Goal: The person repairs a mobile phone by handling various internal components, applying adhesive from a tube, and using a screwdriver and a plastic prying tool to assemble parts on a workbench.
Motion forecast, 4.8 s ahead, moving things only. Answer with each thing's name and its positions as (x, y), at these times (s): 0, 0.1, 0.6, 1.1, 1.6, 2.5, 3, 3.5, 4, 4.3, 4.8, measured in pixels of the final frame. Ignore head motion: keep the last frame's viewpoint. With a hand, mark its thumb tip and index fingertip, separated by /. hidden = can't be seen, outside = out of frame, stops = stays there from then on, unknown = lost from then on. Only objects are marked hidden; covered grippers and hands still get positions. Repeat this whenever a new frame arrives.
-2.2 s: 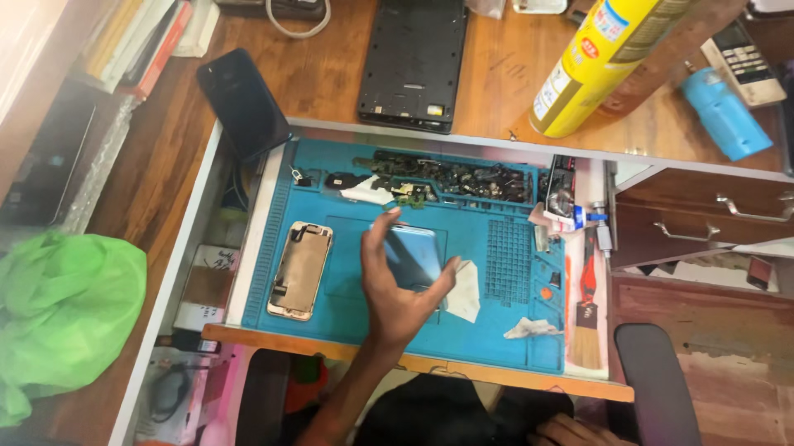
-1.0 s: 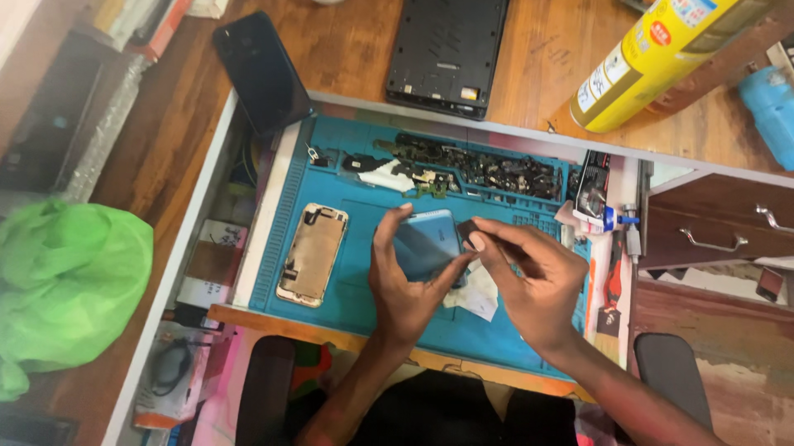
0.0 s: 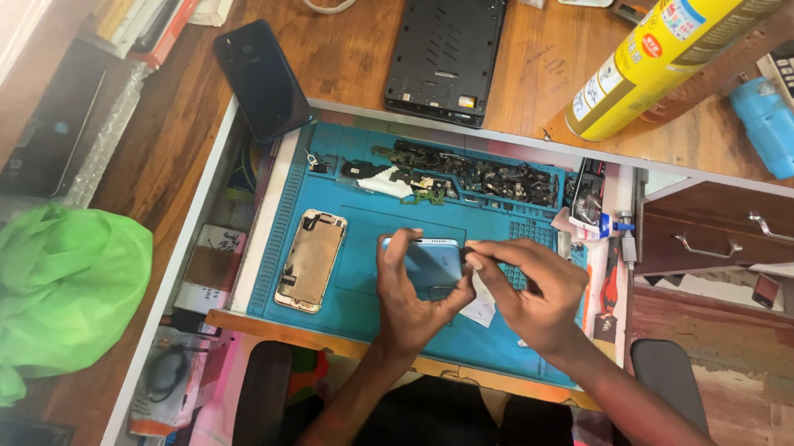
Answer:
smartphone body: (429, 260) (435, 263) (439, 248) (447, 248) (442, 250) (450, 244) (465, 238) (462, 263) (446, 262) (410, 234) (355, 220)
blue-grey phone back cover: (431, 269) (437, 272) (444, 268) (448, 273) (443, 272) (448, 275) (450, 282) (445, 313) (453, 316) (462, 330) (459, 332)
small black prying pick: (468, 256) (469, 258) (463, 249) (472, 256) (571, 229) hidden hidden hidden hidden hidden hidden
left hand: (468, 274)/(412, 229) (471, 279)/(418, 232) (476, 278)/(445, 248) (478, 277)/(441, 230) (477, 265)/(434, 241) (418, 248)/(442, 244) (420, 227)/(449, 230) (444, 258)/(445, 202) (424, 232)/(469, 197) (361, 185)/(422, 153) (272, 185)/(322, 146)
right hand: (473, 259)/(477, 243) (472, 264)/(476, 248) (482, 266)/(479, 248) (493, 264)/(486, 255) (579, 235)/(583, 224) (482, 265)/(492, 238) (476, 270)/(488, 254) (461, 297)/(478, 283) (492, 302)/(466, 292) (498, 325)/(472, 329) (491, 369)/(475, 352)

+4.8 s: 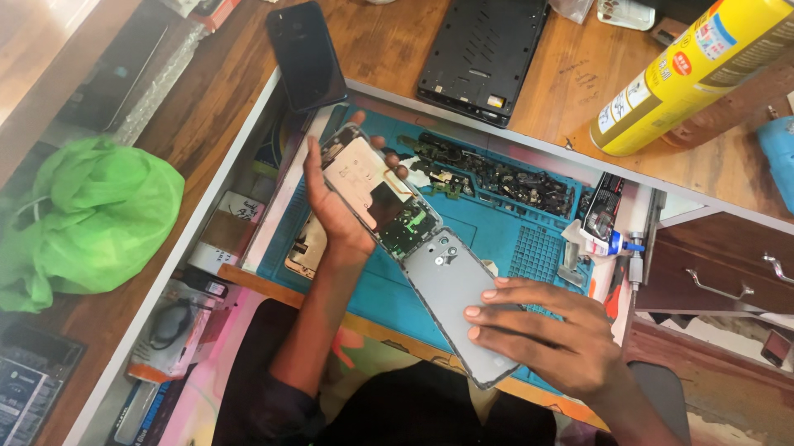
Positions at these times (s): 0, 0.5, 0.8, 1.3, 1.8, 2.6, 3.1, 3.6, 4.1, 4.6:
smartphone body: (378, 192) (314, 187) (316, 194) (322, 198) (333, 204) (512, 244) (470, 274) stops
blue-grey phone back cover: (462, 305) (583, 240) (431, 253) (420, 255) stops
white wiping tissue: (490, 269) (490, 269) (490, 269) (471, 285) (446, 188) (406, 187) stops
silver precision screwdriver: (635, 268) (635, 268) (635, 268) (635, 268) (635, 268) (635, 268) (635, 268) (635, 264) (640, 295) (526, 226)
left hand: (308, 143)/(361, 116) (271, 178)/(256, 138) (282, 189)/(252, 147) (285, 189)/(264, 146) (308, 193)/(288, 145) (476, 305)/(474, 259) (438, 269)/(429, 224) (444, 267)/(446, 227) (447, 268)/(442, 226) (448, 263)/(441, 222)
right hand: (486, 345)/(473, 327) (600, 270)/(605, 261) (436, 294)/(423, 270) (479, 302)/(481, 270) (452, 193)/(450, 177) (536, 255)/(526, 238) (489, 281)/(492, 278) (623, 278)/(649, 282) (652, 302)/(638, 295) (526, 245)/(526, 216)

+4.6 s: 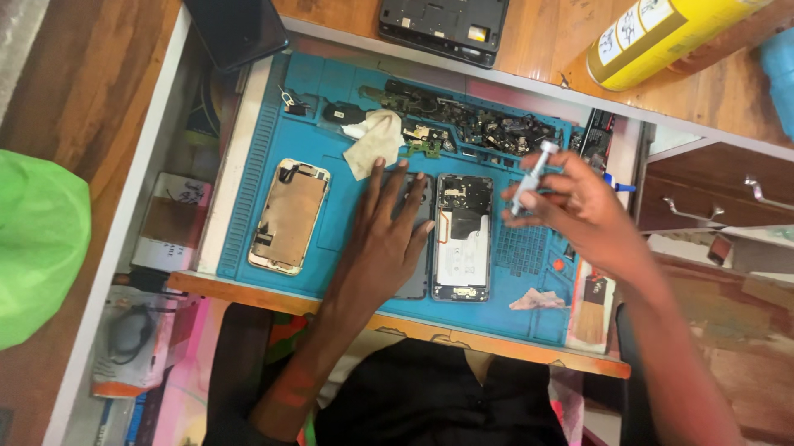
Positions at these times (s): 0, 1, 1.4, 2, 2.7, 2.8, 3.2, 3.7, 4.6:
silver precision screwdriver: (531, 181) (502, 197) (514, 199) (521, 196) (489, 219) (493, 210) (501, 198) (505, 179) (488, 194)
left hand: (436, 227)/(423, 178) (434, 238)/(435, 196) (391, 211)/(400, 192) (417, 228)/(419, 208) (445, 259)/(439, 237) (443, 252)/(437, 242) (433, 243)/(428, 235) (410, 224)/(403, 219) (415, 231)/(411, 222)
right hand: (526, 199)/(522, 162) (515, 207)/(503, 188) (546, 190)/(518, 168) (530, 205)/(522, 169) (486, 237)/(519, 173) (489, 229)/(522, 166) (495, 214)/(528, 155) (501, 193)/(525, 139) (509, 202)/(496, 171)

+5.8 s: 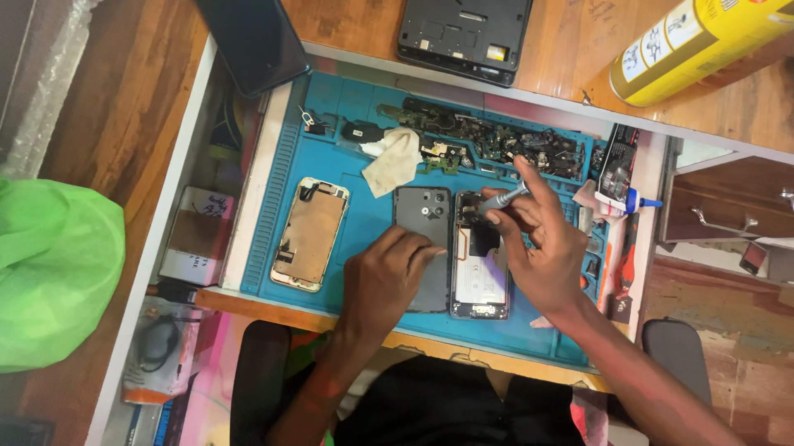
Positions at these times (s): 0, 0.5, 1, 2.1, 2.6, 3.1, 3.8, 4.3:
silver precision screwdriver: (502, 199) (503, 170) (495, 163) (488, 177) (480, 179) (487, 188) (509, 170) (492, 182)
left hand: (439, 251)/(426, 247) (427, 240)/(424, 235) (428, 238)/(423, 231) (418, 231)/(414, 224) (421, 232)/(416, 227) (433, 244)/(422, 227) (429, 243)/(419, 239) (427, 239)/(421, 236)
right hand: (494, 212)/(521, 159) (493, 184)/(522, 123) (488, 176)/(515, 118) (516, 172)/(491, 142) (491, 182)/(480, 149) (476, 202)/(505, 140) (510, 177)/(526, 126) (526, 171)/(495, 157)

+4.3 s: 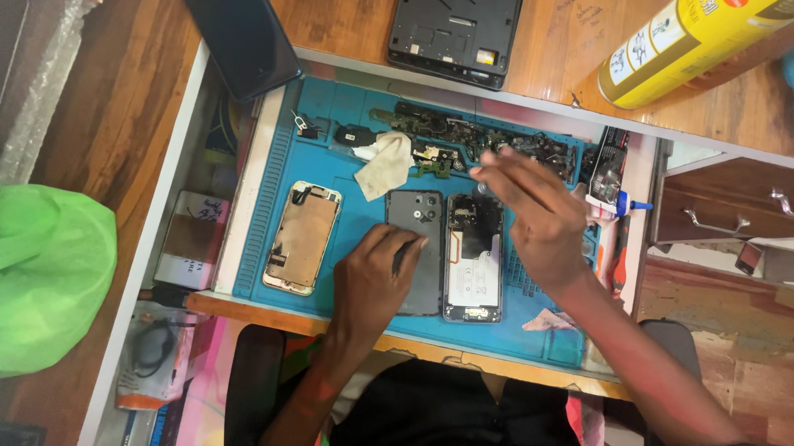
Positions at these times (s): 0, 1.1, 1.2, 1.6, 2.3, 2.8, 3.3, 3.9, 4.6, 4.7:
silver precision screwdriver: (483, 187) (496, 181) (493, 186) (510, 179) (519, 169) (516, 169) (513, 169) (502, 175) (497, 190) (493, 190)
left hand: (420, 244)/(414, 240) (421, 240)/(414, 235) (423, 241)/(415, 236) (430, 244)/(419, 235) (432, 247)/(427, 238) (431, 246)/(425, 237) (429, 245)/(424, 236) (429, 245)/(424, 236) (432, 248)/(424, 224) (432, 247)/(424, 224)
right hand: (516, 175)/(485, 162) (504, 192)/(497, 156) (516, 189)/(496, 155) (496, 194)/(524, 138) (509, 180)/(540, 122) (506, 183)/(536, 129) (506, 183)/(533, 128) (506, 192)/(514, 143) (492, 206)/(522, 148) (490, 200)/(517, 147)

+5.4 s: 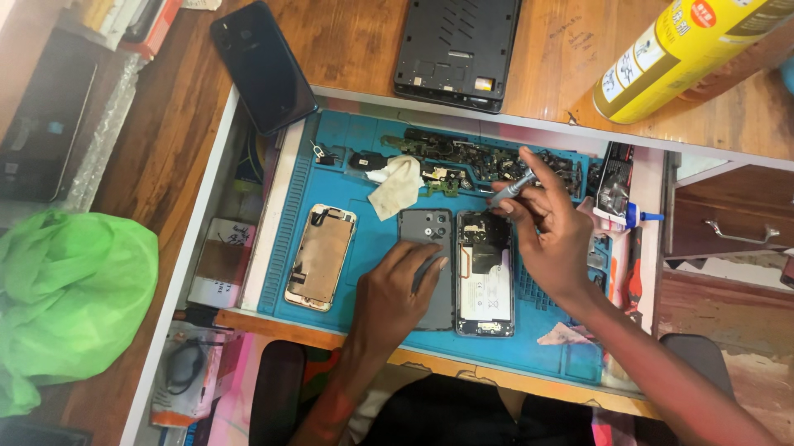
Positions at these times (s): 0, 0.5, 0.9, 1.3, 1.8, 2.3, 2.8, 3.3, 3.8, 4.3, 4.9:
silver precision screwdriver: (510, 191) (525, 186) (531, 186) (525, 189) (500, 208) (509, 204) (505, 207) (544, 201) (538, 201) (505, 210) (526, 212)
left hand: (443, 264)/(435, 249) (465, 229)/(459, 222) (474, 212)/(463, 214) (472, 215)/(467, 216) (464, 215)/(466, 211) (438, 223)/(442, 210) (466, 249)/(460, 225) (440, 275)/(425, 265) (442, 281)/(426, 274) (438, 270)/(426, 265) (435, 270)/(426, 265)
right hand: (509, 201)/(528, 149) (518, 196)/(544, 145) (520, 199)/(544, 144) (512, 208)/(530, 156) (528, 204)/(501, 183) (514, 211)/(507, 177) (498, 221)/(518, 164) (539, 208)/(563, 157) (535, 209)/(557, 160) (533, 220)/(502, 196) (552, 217)/(532, 186)

